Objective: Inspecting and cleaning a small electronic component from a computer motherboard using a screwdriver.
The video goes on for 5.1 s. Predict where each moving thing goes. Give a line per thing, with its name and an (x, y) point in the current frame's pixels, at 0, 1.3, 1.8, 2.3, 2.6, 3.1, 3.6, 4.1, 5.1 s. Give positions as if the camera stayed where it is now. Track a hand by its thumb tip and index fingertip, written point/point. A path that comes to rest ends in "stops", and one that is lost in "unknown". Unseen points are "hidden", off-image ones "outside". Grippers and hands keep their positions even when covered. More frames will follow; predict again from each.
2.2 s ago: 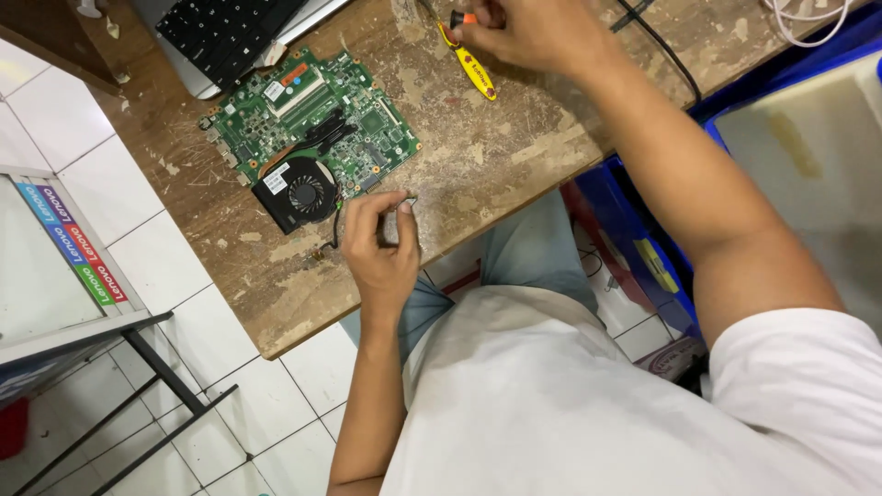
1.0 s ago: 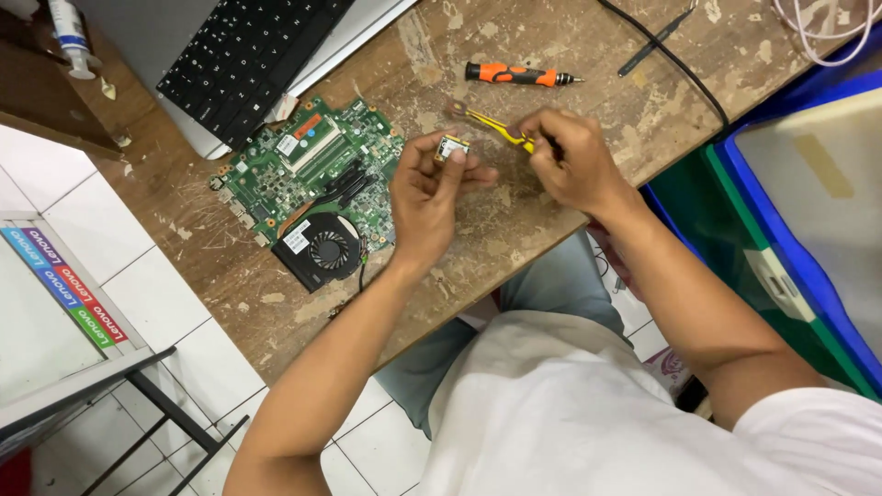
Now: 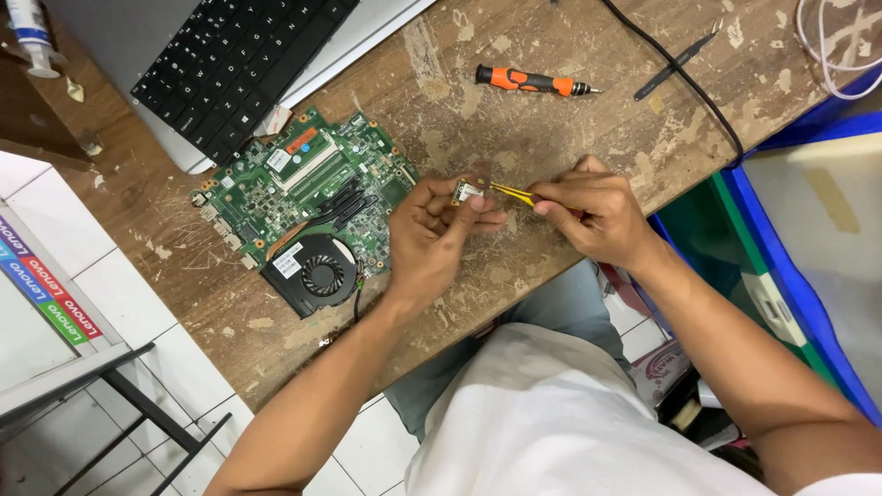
small wireless card with white label: (467, 193) (475, 199) (479, 202) (480, 202) (477, 207) (488, 193) stops
yellow toothbrush: (526, 197) (537, 203) (534, 191) (533, 191) (529, 198) (537, 195) (540, 174) (541, 189) (548, 198)
left hand: (482, 199)/(475, 183) (492, 207)/(483, 184) (497, 207)/(481, 201) (497, 207)/(484, 201) (497, 210)/(484, 200) (501, 200)/(496, 181) (500, 201)/(496, 193) (502, 203)/(497, 199) (496, 200)/(491, 195)
right hand: (534, 200)/(524, 186) (546, 214)/(536, 203) (545, 204)/(540, 199) (543, 202)/(538, 199) (543, 208)/(533, 199) (549, 205)/(531, 197) (556, 187)/(538, 183) (546, 201)/(543, 210) (549, 201)/(545, 211)

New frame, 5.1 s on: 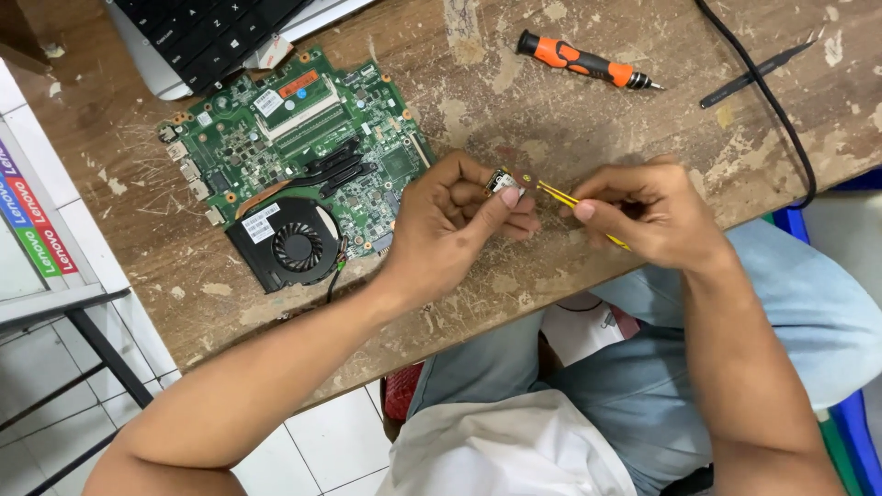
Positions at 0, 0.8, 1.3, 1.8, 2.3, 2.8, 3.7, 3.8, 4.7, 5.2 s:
yellow toothbrush: (572, 204) (582, 199) (569, 183) (566, 202) (570, 208) (572, 189) (568, 202) (565, 182) (571, 182) (565, 174)
right hand: (574, 207)/(567, 218) (578, 203)/(576, 203) (571, 197)/(570, 199) (571, 205)/(567, 205) (570, 210)/(563, 210) (576, 202)/(568, 201) (573, 202)/(567, 201) (570, 192)/(567, 194) stops

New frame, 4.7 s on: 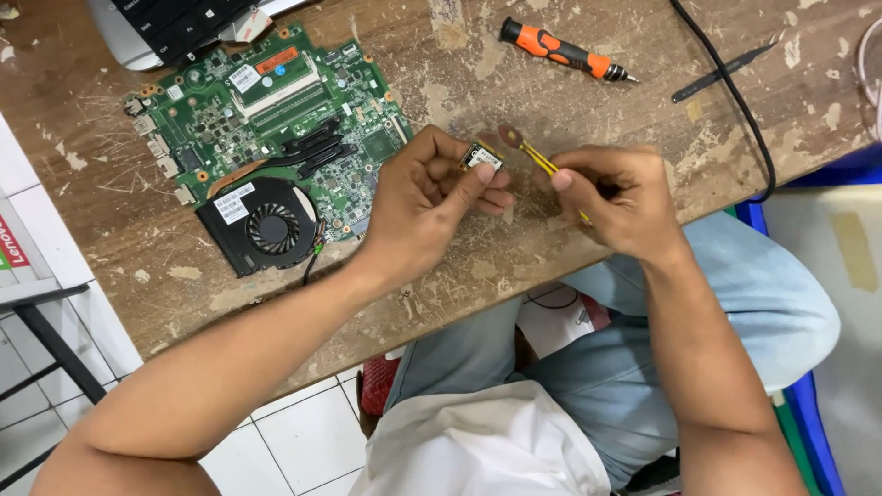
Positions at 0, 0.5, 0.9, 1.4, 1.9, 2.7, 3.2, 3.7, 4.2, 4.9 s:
small wireless card with white label: (482, 158) (489, 166) (491, 169) (488, 163) (478, 154) (482, 161) (484, 160) (503, 181) (492, 173) (481, 159)
yellow toothbrush: (550, 169) (544, 161) (548, 176) (551, 157) (541, 171) (542, 183) (551, 178) (551, 174) (547, 188) (544, 167)
left hand: (490, 173)/(481, 169) (496, 180)/(488, 176) (498, 183)/(490, 181) (494, 179)/(486, 175) (486, 171)/(480, 168) (495, 178)/(488, 171) (494, 179)/(487, 171) (509, 200)/(502, 190) (505, 192)/(495, 185) (491, 177)/(481, 175)

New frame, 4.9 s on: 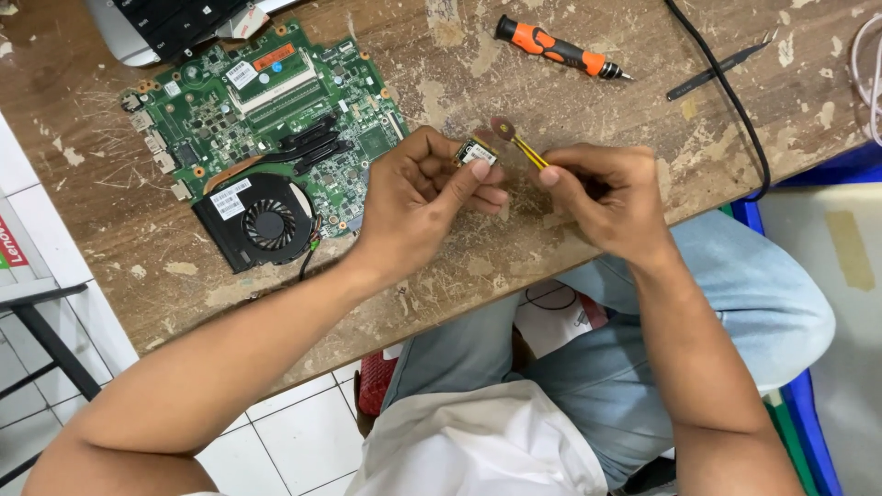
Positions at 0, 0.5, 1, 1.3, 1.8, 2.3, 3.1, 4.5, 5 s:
small wireless card with white label: (475, 154) (471, 147) (467, 146) (470, 148) (485, 163) (480, 167) (474, 155) (473, 163) (488, 179)
yellow toothbrush: (539, 163) (535, 167) (536, 179) (538, 178) (550, 167) (538, 188) (539, 180) (540, 188) (544, 185)
left hand: (486, 172)/(476, 171) (479, 163)/(472, 159) (482, 165)/(477, 158) (484, 168)/(477, 165) (492, 176)/(485, 172) (497, 184)/(495, 176) (490, 174)/(483, 168) (471, 173)/(492, 167) (489, 192)/(508, 182)
right hand: (544, 176)/(537, 176) (540, 173)/(535, 176) (542, 181)/(538, 181) (543, 183)/(538, 183) (553, 172)/(543, 174) (543, 189)/(539, 191) (540, 187)/(542, 185) (543, 194)/(537, 201) (544, 194)/(537, 201)

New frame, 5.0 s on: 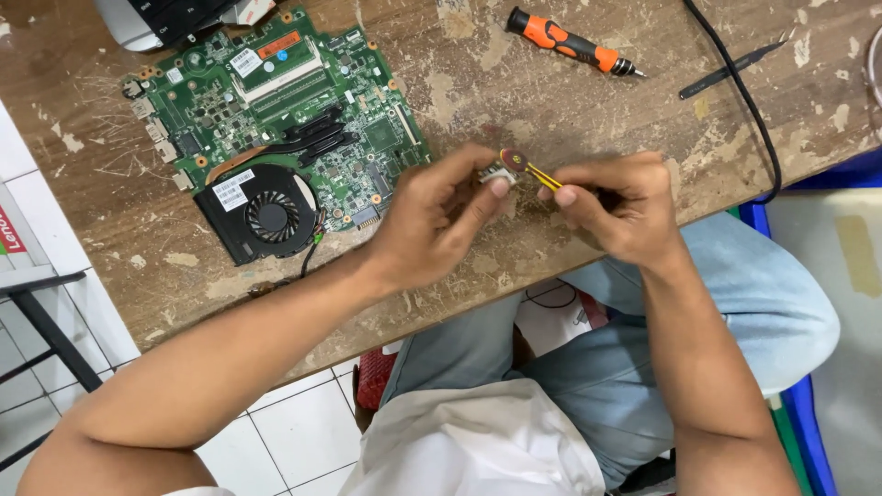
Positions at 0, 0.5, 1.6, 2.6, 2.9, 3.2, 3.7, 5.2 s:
small wireless card with white label: (496, 175) (510, 190) (480, 170) (491, 165) (510, 190) (496, 159) (490, 159) (509, 194)
yellow toothbrush: (553, 183) (562, 173) (554, 181) (562, 188) (558, 190) (571, 179) (562, 170) (567, 180)
left hand: (497, 189)/(517, 179) (511, 201)/(523, 193) (479, 178)/(489, 184) (486, 179)/(507, 171) (507, 201)/(521, 196) (489, 184)/(496, 182) (485, 175)/(496, 180) (506, 202)/(518, 207)
right hand: (553, 192)/(545, 199) (568, 182)/(557, 189) (553, 197)/(552, 200) (563, 194)/(555, 204) (561, 192)/(553, 203) (573, 183)/(562, 194) (559, 182)/(557, 188) (572, 187)/(560, 196)

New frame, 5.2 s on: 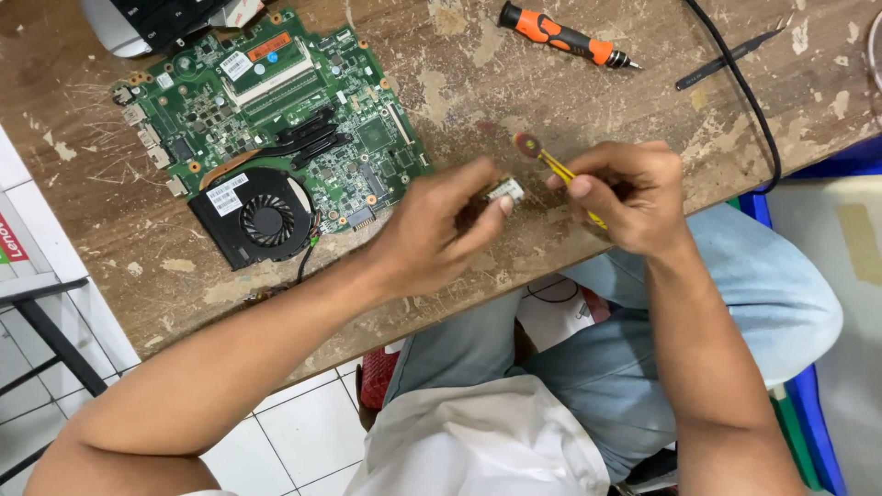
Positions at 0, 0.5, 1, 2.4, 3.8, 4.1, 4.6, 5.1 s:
small wireless card with white label: (504, 190) (500, 177) (493, 165) (487, 173) (509, 178) (496, 154) (487, 146) (481, 146)
yellow toothbrush: (564, 175) (561, 169) (565, 171) (547, 191) (563, 169) (559, 170) (542, 171) (537, 175)
left hand: (502, 199)/(514, 204) (491, 190)/(507, 190) (482, 184)/(494, 178) (492, 190)/(499, 196) (498, 193)/(524, 172) (489, 176)/(514, 134) (483, 165)/(495, 114) (485, 168)/(493, 117)
right hand: (568, 181)/(557, 190) (562, 173)/(554, 182) (562, 176)/(552, 179) (545, 204)/(545, 207) (558, 178)/(554, 179) (555, 178)/(553, 181) (543, 177)/(549, 183) (537, 184)/(542, 194)

